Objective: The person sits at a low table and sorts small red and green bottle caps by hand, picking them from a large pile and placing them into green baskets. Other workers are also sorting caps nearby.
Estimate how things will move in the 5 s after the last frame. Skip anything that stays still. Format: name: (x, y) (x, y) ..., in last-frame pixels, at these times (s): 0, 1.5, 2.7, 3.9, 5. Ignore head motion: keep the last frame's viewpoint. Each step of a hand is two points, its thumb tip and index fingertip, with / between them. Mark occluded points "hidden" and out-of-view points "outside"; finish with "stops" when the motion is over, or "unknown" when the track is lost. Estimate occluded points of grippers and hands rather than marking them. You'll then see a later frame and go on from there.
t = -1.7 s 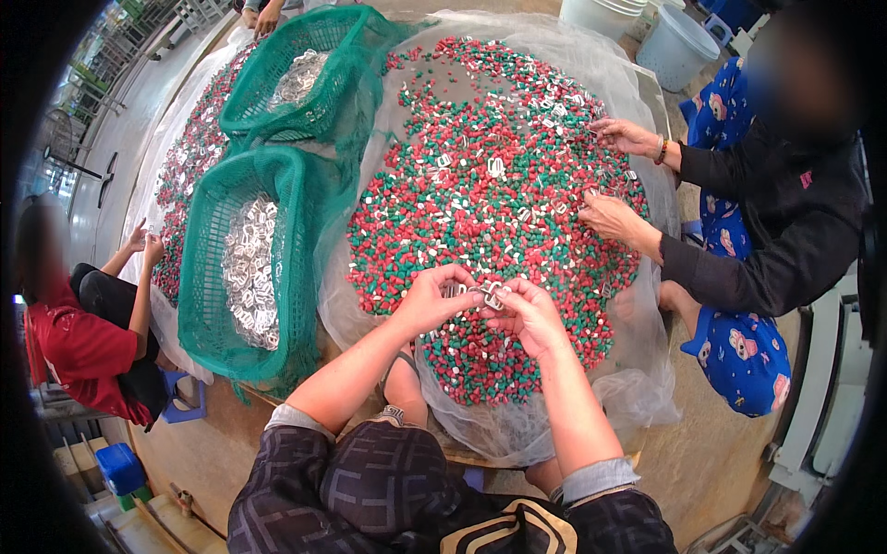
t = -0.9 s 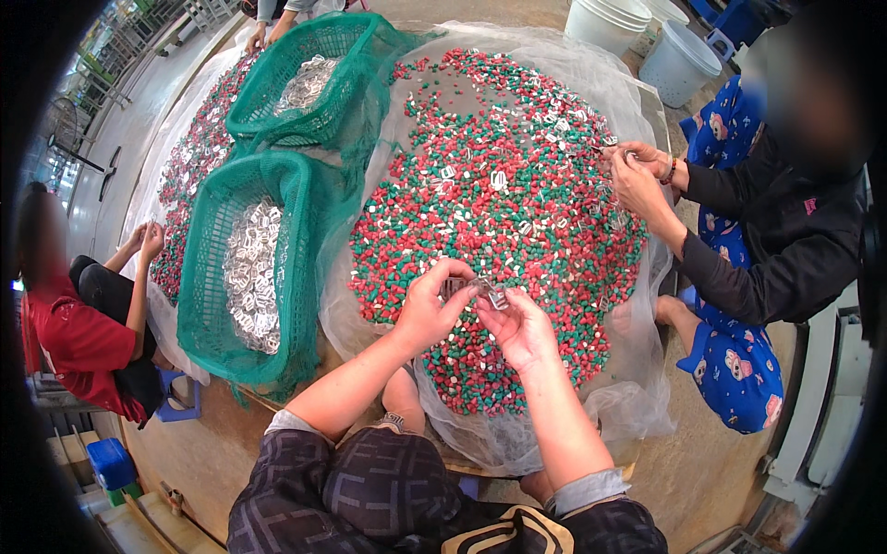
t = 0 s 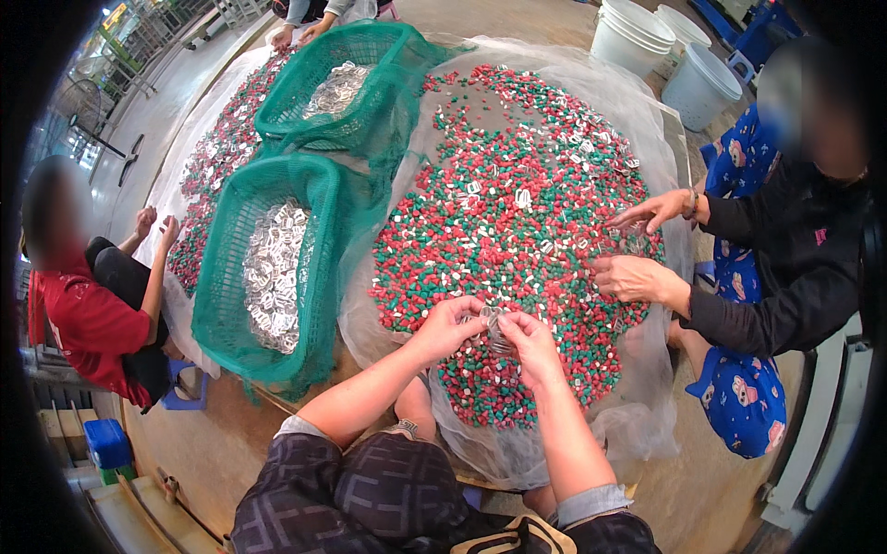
bunch of silver metal buckles: (496, 331) (491, 316) (487, 328) (471, 342) (347, 74)
left hand: (488, 318)/(487, 318) (484, 325)/(480, 314) (481, 326)/(487, 321) (471, 326)/(476, 331) (339, 86)/(326, 92)
right hand: (501, 320)/(497, 320) (503, 321)/(518, 295) (503, 345)/(490, 311) (486, 343)/(488, 325) (552, 307)/(559, 298)

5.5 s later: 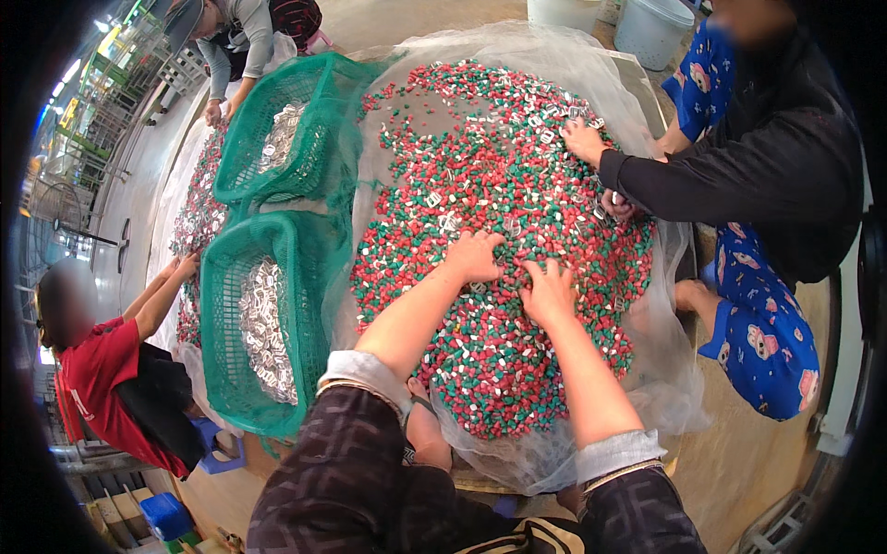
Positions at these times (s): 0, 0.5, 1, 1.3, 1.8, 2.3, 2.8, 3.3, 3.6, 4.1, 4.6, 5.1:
bunch of silver metal buckles: hidden hidden (455, 305) (468, 314) (450, 331) (465, 344) (460, 355) (460, 349) (458, 349) (452, 347) (467, 342) (479, 357)
bunch of silver metal buckles: hidden hidden hidden (550, 325) (540, 331) (530, 338) (574, 337) (571, 370) (571, 369) (566, 380) (554, 382) (507, 368)
left hand: (498, 275)/(500, 239) (466, 305)/(477, 279) (452, 317)/(459, 305) (469, 319)/(473, 309) (461, 315)/(466, 317) (460, 331)/(479, 323) (464, 368)/(465, 350) (460, 361)/(464, 345) (457, 360)/(464, 344) (452, 360)/(462, 340) (467, 336)/(469, 342) (493, 371)/(508, 350)
right hand: (524, 294)/(528, 265) (552, 335)/(554, 311) (550, 342)/(549, 325) (555, 322)/(546, 313) (513, 362)/(516, 346) (529, 332)/(540, 331) (568, 323)/(560, 324) (563, 383)/(568, 368) (567, 379)/(572, 365) (556, 389)/(558, 379) (538, 371)/(543, 370) (520, 335)/(502, 338)

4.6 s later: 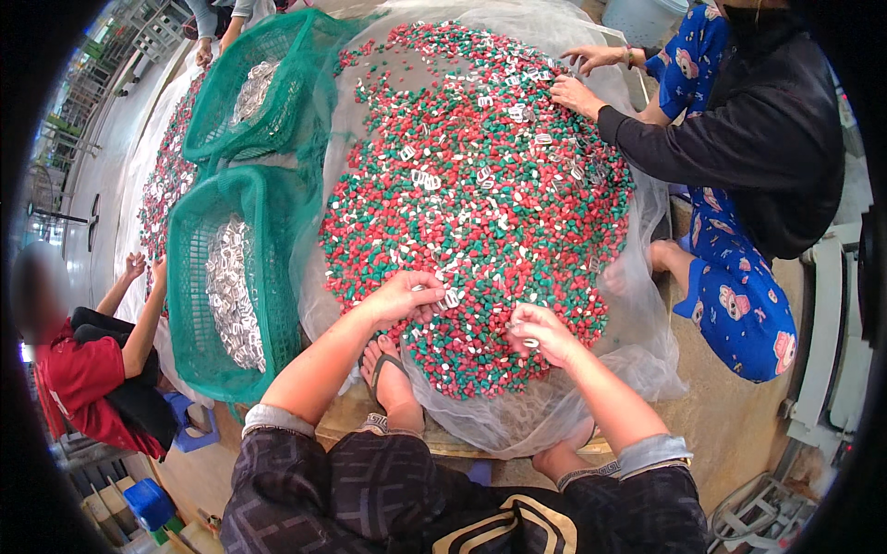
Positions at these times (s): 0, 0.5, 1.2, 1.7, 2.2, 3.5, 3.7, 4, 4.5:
bunch of silver metal buckles: (441, 296) (454, 310) (462, 323) hidden hidden hidden hidden hidden hidden
bunch of silver metal buckles: (529, 341) (481, 325) (479, 324) (549, 291) (597, 267) (507, 286) (499, 281) (455, 273) (263, 232)
left hand: (441, 291)/(443, 297) (469, 325)/(484, 304) (471, 341)/(476, 320) (435, 253)/(420, 247) (435, 255)/(426, 254) (370, 253)/(373, 246) (188, 120)/(209, 135) (423, 226)/(466, 234) (243, 204)/(265, 202)
right hand: (513, 328)/(518, 328) (495, 290)/(476, 294) (487, 287)/(464, 289) (517, 263)/(520, 277) (592, 273)/(604, 261) (511, 272)/(501, 262) (510, 255)/(494, 258) (465, 257)/(451, 248) (507, 249)/(515, 232)

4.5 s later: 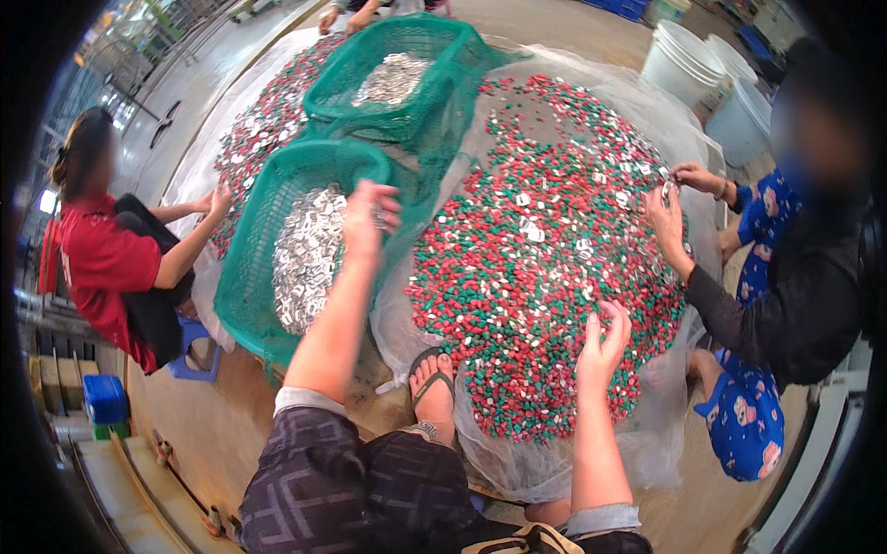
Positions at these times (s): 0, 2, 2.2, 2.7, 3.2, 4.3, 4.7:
left hand: (372, 185)/(391, 192) (561, 285)/(563, 265) (560, 337)/(567, 317) (576, 285)/(579, 260) (571, 318)/(574, 307) (557, 306)/(554, 302) (519, 330)/(525, 318)
right hand: (592, 318)/(602, 306) (584, 338)/(599, 331) (585, 339)/(599, 330) (583, 344)/(602, 331) (601, 359)/(608, 346) (588, 361)/(593, 360) (594, 344)/(594, 337)

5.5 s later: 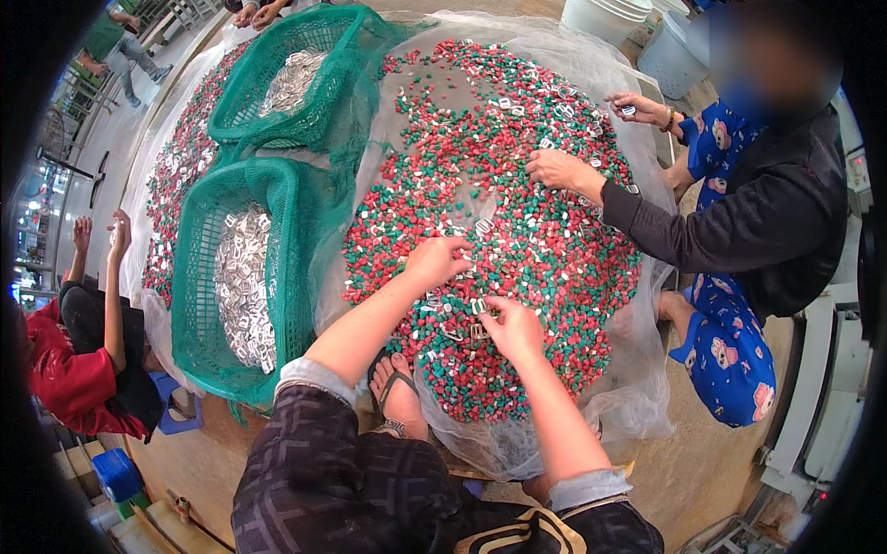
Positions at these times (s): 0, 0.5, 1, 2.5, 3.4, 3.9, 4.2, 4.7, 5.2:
bunch of silver metal buckles: (457, 252) (444, 229) hidden (444, 303) (441, 257) (450, 272) (471, 291) (436, 298) (447, 310)
bunch of silver metal buckles: (485, 307) (529, 318) (500, 319) (512, 324) (550, 331) (519, 322) (512, 325) (538, 315) (527, 319)
left hand: (468, 269)/(463, 257) (450, 233)/(443, 230) (483, 238)/(476, 234) (445, 313)/(450, 295) (445, 263)/(439, 259) (455, 271)/(450, 267) (476, 304)/(478, 288) (455, 308)/(449, 305) (457, 323)/(453, 317)
right hand: (485, 319)/(490, 307) (531, 297)/(528, 302) (498, 322)/(503, 308) (504, 329)/(510, 316) (548, 312)/(552, 311) (514, 334)/(524, 316) (509, 332)/(516, 315) (546, 308)/(543, 308) (533, 313)/(529, 310)

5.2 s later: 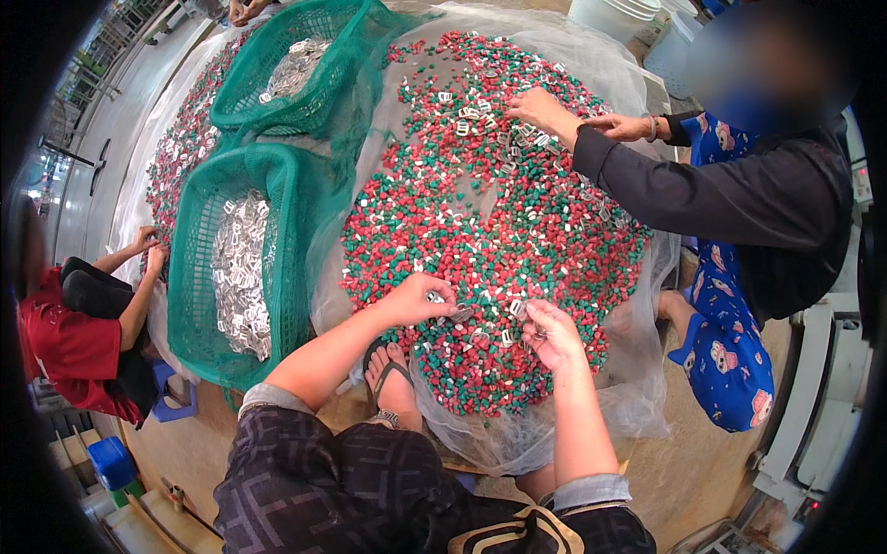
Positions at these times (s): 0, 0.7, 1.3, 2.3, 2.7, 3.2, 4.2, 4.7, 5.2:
bunch of silver metal buckles: (443, 301) (371, 187) (470, 333) (467, 316) (478, 315) (276, 243) hidden hidden hidden
bunch of silver metal buckles: (524, 312) (533, 311) hidden (522, 324) (482, 313) hidden hidden hidden hidden
silver metal buckle: hidden hidden hidden hidden hidden hidden (568, 301) (497, 308) hidden
left hand: (453, 314)/(449, 308) (396, 192)/(398, 178) (465, 345)/(472, 330) (472, 279)/(492, 300) (472, 283)/(494, 295) (272, 217)/(277, 217) (445, 247)/(447, 225) (470, 290)/(469, 289) (442, 268)/(455, 256)
right hand: (530, 306)/(526, 303) (534, 305)/(529, 293) (513, 346)/(507, 329) (538, 283)/(497, 296) (515, 286)/(499, 272) (528, 348)/(524, 326) (571, 303)/(567, 299) (510, 308)/(508, 306) (556, 297)/(557, 294)

